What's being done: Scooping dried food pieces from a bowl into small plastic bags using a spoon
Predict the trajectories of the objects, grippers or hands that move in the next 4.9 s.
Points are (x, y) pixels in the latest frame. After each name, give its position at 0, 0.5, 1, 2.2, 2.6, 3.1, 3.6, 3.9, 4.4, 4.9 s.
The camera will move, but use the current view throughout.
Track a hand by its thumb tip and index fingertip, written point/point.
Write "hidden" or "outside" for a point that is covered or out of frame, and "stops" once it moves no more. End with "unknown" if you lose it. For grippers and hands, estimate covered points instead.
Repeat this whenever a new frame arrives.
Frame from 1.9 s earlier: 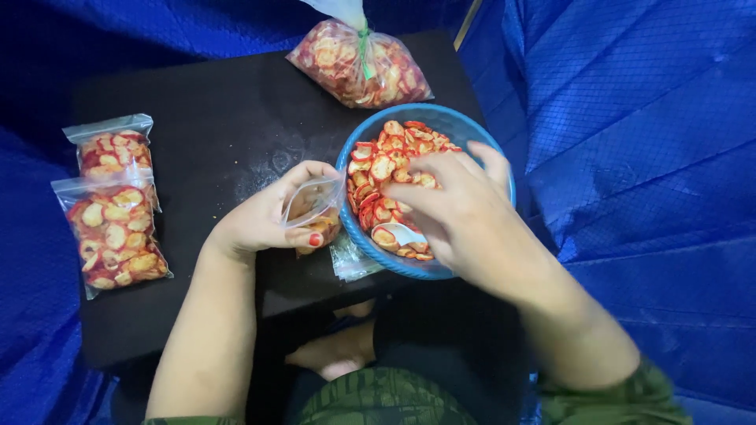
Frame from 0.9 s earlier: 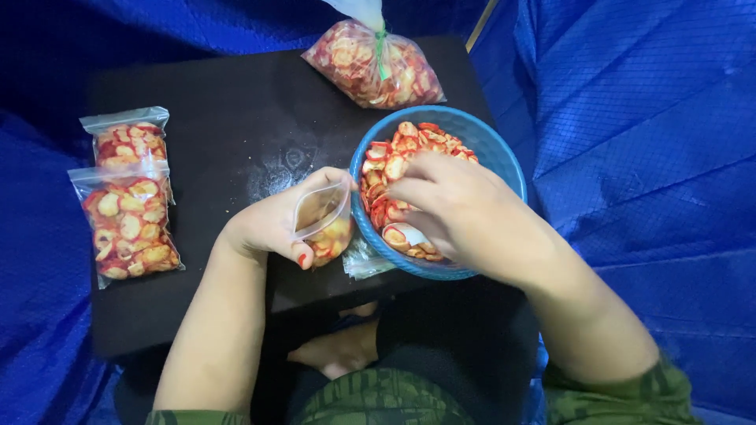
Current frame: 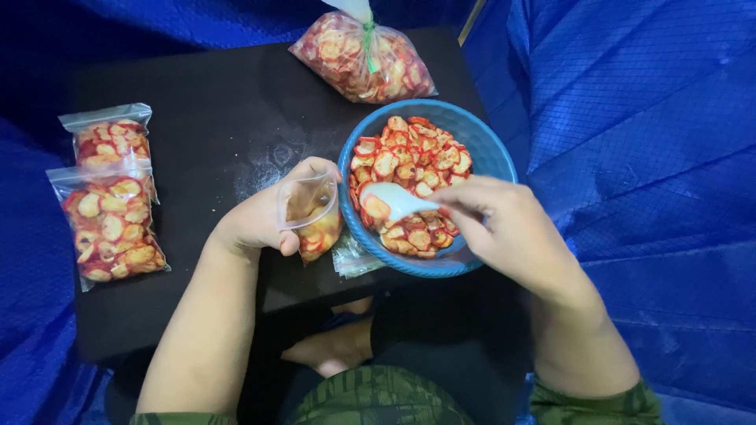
white plastic spoon: (409, 203) (340, 178) (432, 225) (346, 194) (364, 196) (443, 230) (410, 235) (413, 237) (336, 167) (407, 200)
red-edged dried food slice: hidden hidden hidden hidden hidden hidden (383, 239) (393, 237) (310, 180) hidden
left hand: (284, 271)/(350, 172) (284, 251)/(344, 180) (289, 259)/(342, 181) (281, 256)/(338, 180) (289, 257)/(341, 183) (287, 253)/(343, 178) (284, 255)/(342, 177) (287, 270)/(357, 174) (283, 254)/(349, 179) (282, 256)/(339, 177)
right hand: (448, 209)/(433, 205) (405, 188)/(375, 169) (468, 237)/(455, 219) (419, 183)/(396, 172) (434, 196)/(413, 182) (480, 230)/(469, 242) (449, 239)/(436, 239) (453, 239)/(438, 237) (391, 179)/(373, 165) (452, 217)/(441, 198)

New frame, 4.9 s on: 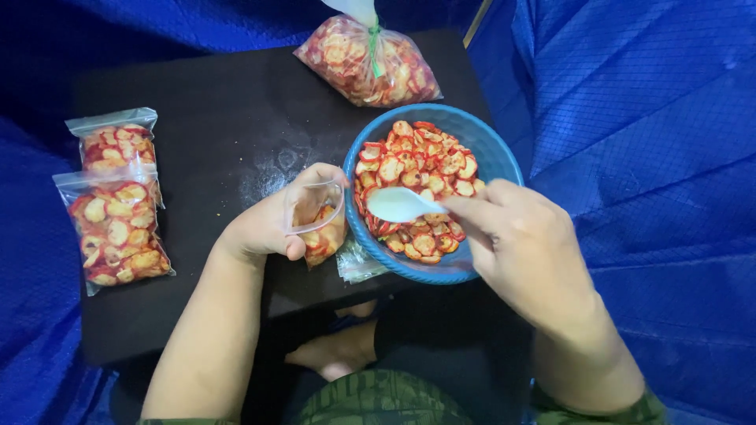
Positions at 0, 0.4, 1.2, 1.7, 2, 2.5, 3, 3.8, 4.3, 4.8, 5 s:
white plastic spoon: (416, 205) (451, 229) (431, 240) (339, 173) (337, 184) (313, 215) (311, 221) (309, 230) (316, 233) (310, 230) (326, 216)
small open clear zip bag: (318, 221) (320, 223) (312, 225) (311, 227) (304, 228) (304, 226) (302, 233) (307, 232) (312, 233) stops
red-edged dried food slice: hidden hidden (401, 247) (305, 194) hidden hidden hidden hidden hidden hidden hidden
left hand: (290, 261)/(346, 181) (289, 262)/(347, 184) (284, 267)/(341, 188) (285, 264)/(335, 203) (272, 256)/(338, 186) (281, 263)/(341, 178) (286, 263)/(338, 190) (292, 259)/(346, 195) (296, 261)/(344, 194) (295, 258)/(343, 193) (295, 259)/(337, 192)
right hand: (461, 222)/(449, 204) (481, 240)/(480, 232) (472, 235)/(454, 236) (392, 178)/(372, 167) (398, 193)/(378, 179) (327, 205)/(331, 200) (319, 214)/(324, 206) (327, 221)/(329, 220) (329, 226)/(333, 222) (330, 227)/(332, 228) (353, 221)/(351, 212)

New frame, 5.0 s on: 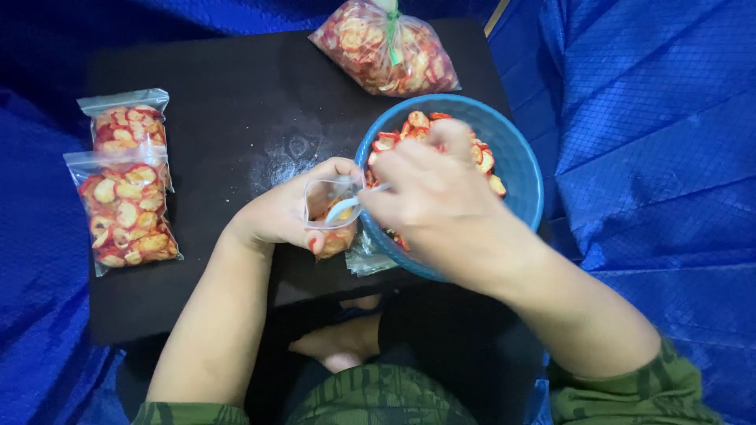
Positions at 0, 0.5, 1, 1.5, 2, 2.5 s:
white plastic spoon: (350, 204) (470, 222) (445, 220) (437, 204) (374, 211) (453, 207)
red-edged dried food slice: hidden hidden (421, 203) (403, 184) hidden hidden
left hand: (316, 247)/(359, 181) (321, 244)/(360, 181) (327, 266)/(363, 190) (323, 253)/(362, 179) (327, 249)/(363, 182) (325, 243)/(363, 176)
right hand: (377, 211)/(375, 201) (519, 236)/(507, 221) (486, 234)/(468, 229) (492, 229)/(479, 207) (448, 225)/(427, 205) (501, 226)/(491, 204)

